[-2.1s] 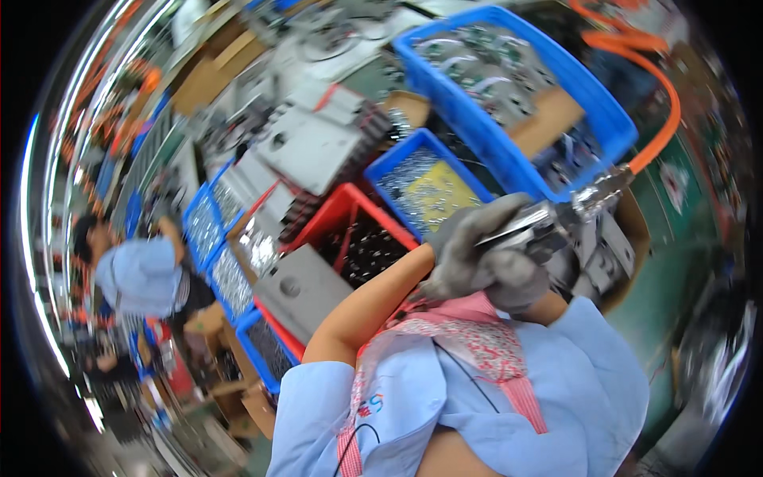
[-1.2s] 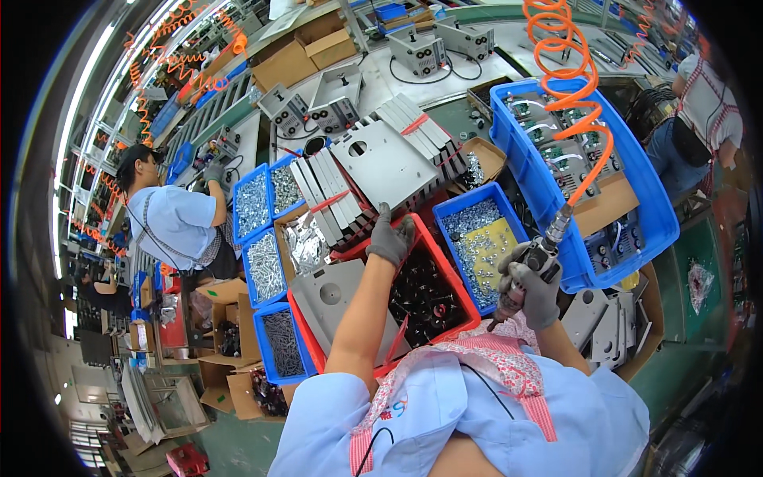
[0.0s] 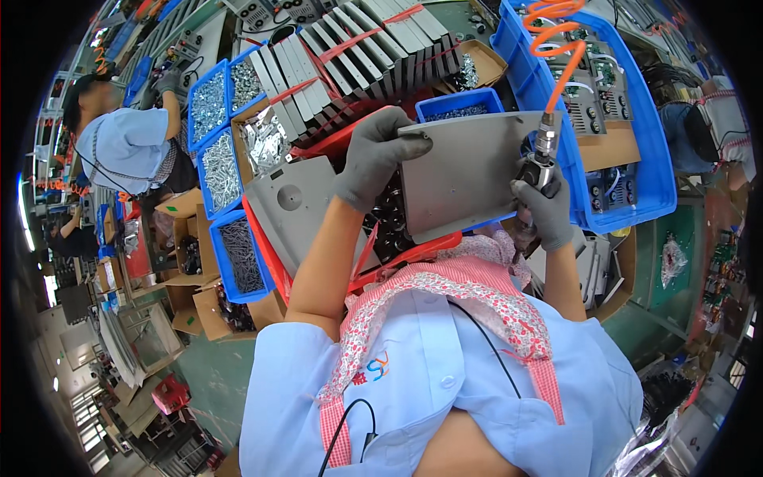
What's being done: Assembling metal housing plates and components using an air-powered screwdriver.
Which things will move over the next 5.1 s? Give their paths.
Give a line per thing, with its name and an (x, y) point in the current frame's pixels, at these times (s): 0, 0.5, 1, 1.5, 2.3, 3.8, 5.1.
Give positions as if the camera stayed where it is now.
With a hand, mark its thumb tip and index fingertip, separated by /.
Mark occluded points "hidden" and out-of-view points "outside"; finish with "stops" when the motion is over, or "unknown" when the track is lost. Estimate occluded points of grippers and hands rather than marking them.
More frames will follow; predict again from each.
air screwdriver with orange hose: (536, 179) (551, 204) (550, 204) (532, 190) (525, 193) (516, 117) (557, 171)
gray metal plate with round hole: (465, 176) (490, 193) (492, 186) (466, 180) (467, 176) (360, 146) (428, 153)
left hand: (424, 147)/(417, 141) (398, 126)/(406, 131) (394, 188)/(388, 187) (421, 188)/(433, 177) (434, 197)/(438, 178) (317, 197)/(320, 186) (425, 192)/(417, 178)
right hand: (517, 184)/(524, 163) (544, 186)/(540, 174) (546, 185)/(540, 172) (524, 173)/(518, 165) (519, 172)/(514, 163) (496, 110)/(505, 104) (555, 168)/(562, 124)

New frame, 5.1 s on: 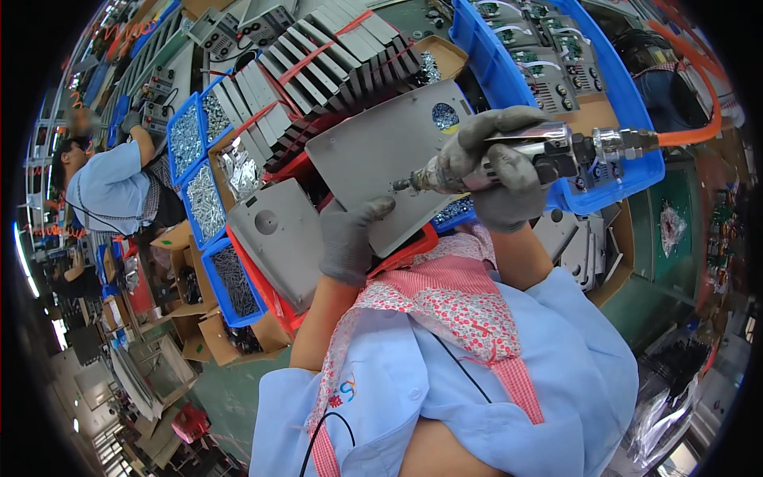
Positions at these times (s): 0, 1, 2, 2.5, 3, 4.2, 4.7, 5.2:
air screwdriver with orange hose: (507, 161) (582, 318) (486, 203) (419, 175) (423, 190) (516, 195) (500, 188) (482, 187)
gray metal plate with round hole: (387, 161) (551, 256) (563, 272) (567, 278) stops
gray metal plate with round hole: (278, 238) (278, 238) (286, 248) (327, 206) (428, 192) (446, 184) (421, 186) (400, 188)
left hand: (387, 201)/(379, 188) (539, 270)/(552, 228) (265, 232)/(254, 229) (271, 199)/(272, 197) (382, 167)/(389, 150) (356, 193)/(343, 197) (361, 204)/(358, 194) (346, 194)/(381, 185)
right hand: (505, 158)/(505, 110) (528, 362)/(535, 336) (474, 193)/(471, 171) (398, 204)/(397, 176) (429, 225)/(427, 192) (506, 181)/(503, 176) (489, 173)/(487, 170) (466, 168)/(466, 163)

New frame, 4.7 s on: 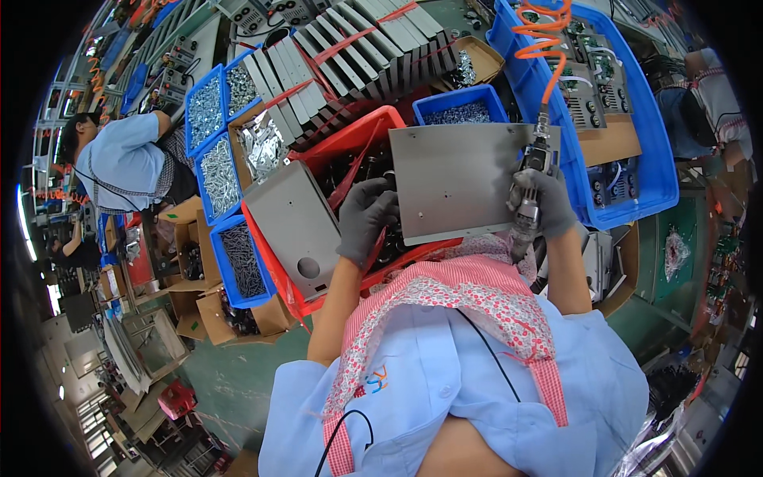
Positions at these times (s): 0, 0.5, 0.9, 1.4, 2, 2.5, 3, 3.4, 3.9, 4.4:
air screwdriver with orange hose: (531, 193) (513, 190) (531, 183) (545, 148) (528, 153) (515, 154) (539, 177) (531, 193) (545, 214) (575, 237)
gray metal plate with round hole: (459, 181) (446, 179) (455, 162) (347, 125) (363, 150) (361, 165) (411, 171) (431, 177) (446, 188) (481, 177)
left hand: (390, 194)/(386, 183) (379, 181)/(413, 176) (400, 198)/(405, 182) (314, 201)/(321, 185) (333, 209)/(338, 198) (341, 213)/(347, 203) (397, 212)/(390, 193) (422, 216)/(417, 199) (433, 220)/(427, 200) (431, 232)/(432, 206)
right hand: (522, 177)/(520, 174) (501, 170)/(500, 165) (526, 160)/(518, 150) (537, 132)/(542, 126) (511, 148)/(515, 139) (495, 151)/(503, 141) (561, 161)/(561, 136) (509, 187)/(526, 148) (524, 207)/(547, 170) (524, 250)/(541, 217)

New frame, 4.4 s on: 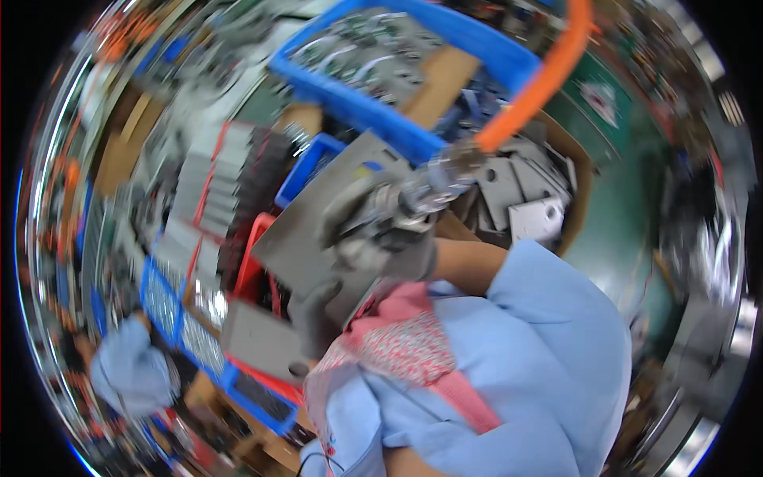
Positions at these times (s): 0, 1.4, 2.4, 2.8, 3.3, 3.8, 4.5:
air screwdriver with orange hose: (387, 212) (356, 213) (318, 206) (356, 197) (383, 184) (378, 198) (380, 187)
gray metal plate with round hole: (263, 342) (272, 339) (264, 287) (264, 210) (308, 217) (318, 238) (312, 240)
left hand: (329, 287)/(322, 267) (253, 343)/(239, 343) (267, 275)/(254, 254) (243, 212)/(235, 203) (305, 273)/(301, 283) (286, 256)/(299, 244) (303, 277)/(304, 257)
right hand: (350, 260)/(338, 228) (344, 215)/(332, 201) (309, 217)/(299, 215) (346, 198)/(333, 200) (372, 192)/(362, 186) (362, 204)/(356, 198) (361, 185)/(356, 179)

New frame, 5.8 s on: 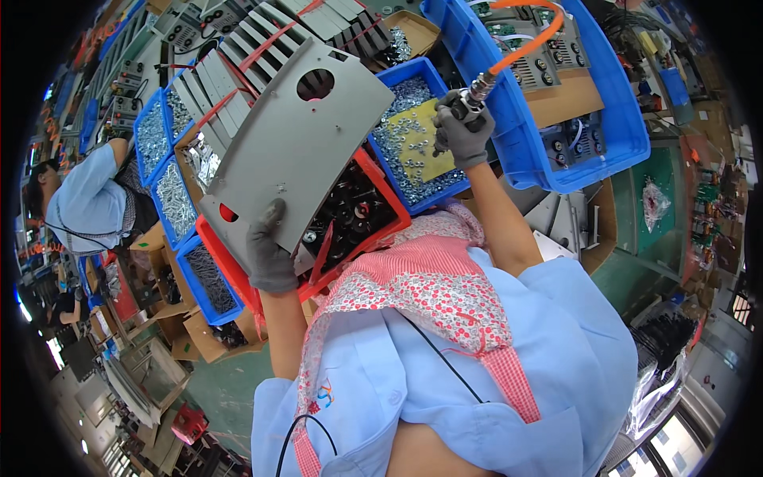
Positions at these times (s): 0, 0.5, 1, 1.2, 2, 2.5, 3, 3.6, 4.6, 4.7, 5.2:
air screwdriver with orange hose: (463, 110) (436, 99) (428, 105) (426, 106) (461, 131) (453, 156) (570, 201) (497, 265) (442, 170) (441, 161) (406, 162)
gray metal plate with round hole: (296, 145) (294, 160) (292, 168) (294, 168) (319, 165) (343, 166) (381, 116) (554, 223) hidden hidden hidden
gray metal plate with round hole: (229, 230) (229, 230) (229, 230) (229, 230) (229, 230) (229, 230) (229, 230) (229, 230) (253, 227) (241, 222) (355, 153)
left hand: (274, 206)/(273, 192) (274, 214)/(280, 207) (276, 216)/(283, 207) (279, 218)/(284, 208) (316, 206)/(310, 188) (353, 207)/(347, 187) (347, 206)/(343, 185) (542, 223)/(546, 201) (231, 227)/(227, 232) (220, 224)/(214, 221) (360, 144)/(358, 110)
right hand: (441, 108)/(444, 98) (414, 99)/(420, 89) (403, 111)/(408, 99) (401, 112)/(408, 100) (454, 118)/(448, 91) (432, 150)/(433, 122) (507, 222)/(529, 186) (427, 324)/(454, 286) (426, 166)/(420, 147) (418, 171)/(411, 156) (395, 194)/(387, 158)

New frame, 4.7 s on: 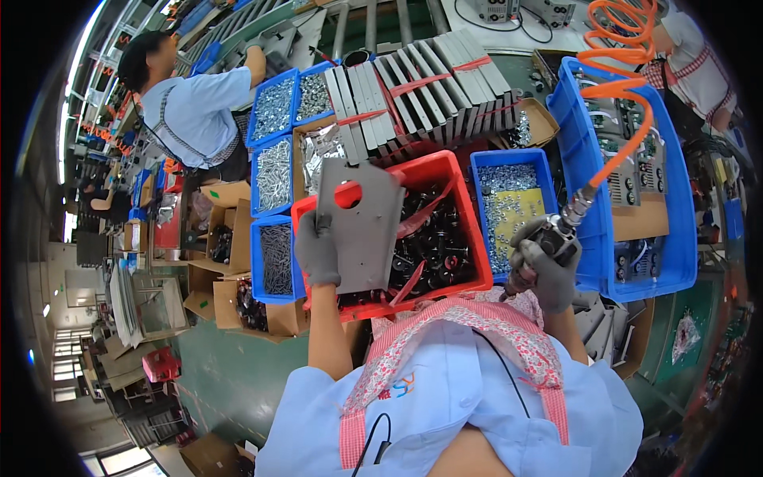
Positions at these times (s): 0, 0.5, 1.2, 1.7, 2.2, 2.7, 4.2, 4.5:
air screwdriver with orange hose: (546, 244) (517, 236) (574, 249) (551, 242) (545, 245) (580, 233) (540, 179) (570, 207)
gray metal plate with round hole: (359, 224) (524, 214) (526, 231) (489, 236) (498, 228) (484, 197) (405, 199) (419, 205)
left hand: (325, 217)/(319, 211) (499, 209)/(508, 183) (408, 262)/(391, 266) (410, 231)/(416, 224) (455, 231)/(471, 226) (424, 230)/(431, 213) (375, 237)/(372, 220) (397, 238)/(393, 222)
right hand: (527, 246)/(526, 232) (499, 258)/(503, 226) (568, 235)/(567, 228) (547, 224)/(541, 213) (543, 221)/(541, 222) (588, 206)/(581, 193) (520, 176)/(528, 168) (586, 187)/(587, 172)

